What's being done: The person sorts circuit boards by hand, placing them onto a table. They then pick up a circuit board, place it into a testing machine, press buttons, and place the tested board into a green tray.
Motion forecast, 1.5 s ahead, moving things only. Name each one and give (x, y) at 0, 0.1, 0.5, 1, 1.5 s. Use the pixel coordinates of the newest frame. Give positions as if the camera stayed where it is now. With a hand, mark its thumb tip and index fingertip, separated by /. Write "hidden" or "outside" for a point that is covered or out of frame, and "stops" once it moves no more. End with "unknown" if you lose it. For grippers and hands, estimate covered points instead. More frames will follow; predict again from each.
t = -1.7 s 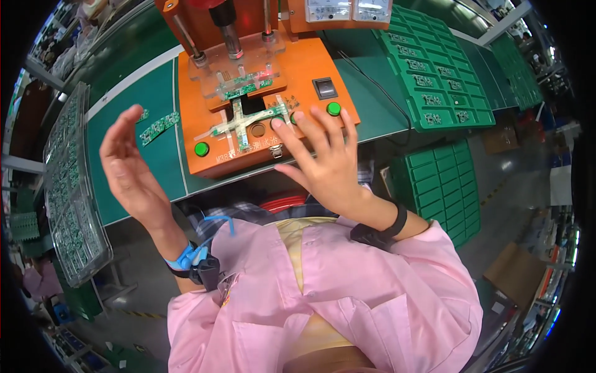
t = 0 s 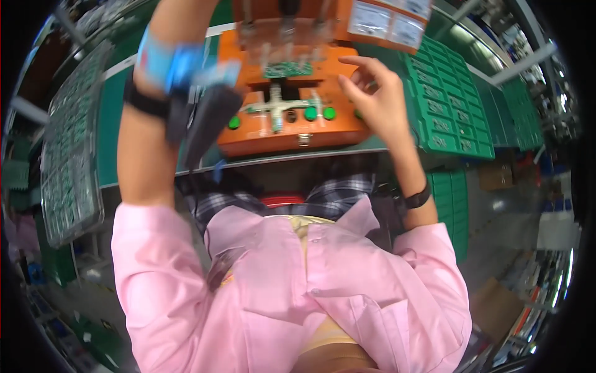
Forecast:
small green circuit board: (288, 69) (288, 69) (298, 75) (326, 75) (448, 84)
small green circuit board: hidden hidden (186, 106) (174, 97) (140, 115)
right hand: (343, 79)/(344, 62) (311, 74)/(311, 52) (305, 85)/(300, 64) (328, 84)/(325, 65) (446, 89)/(447, 84)

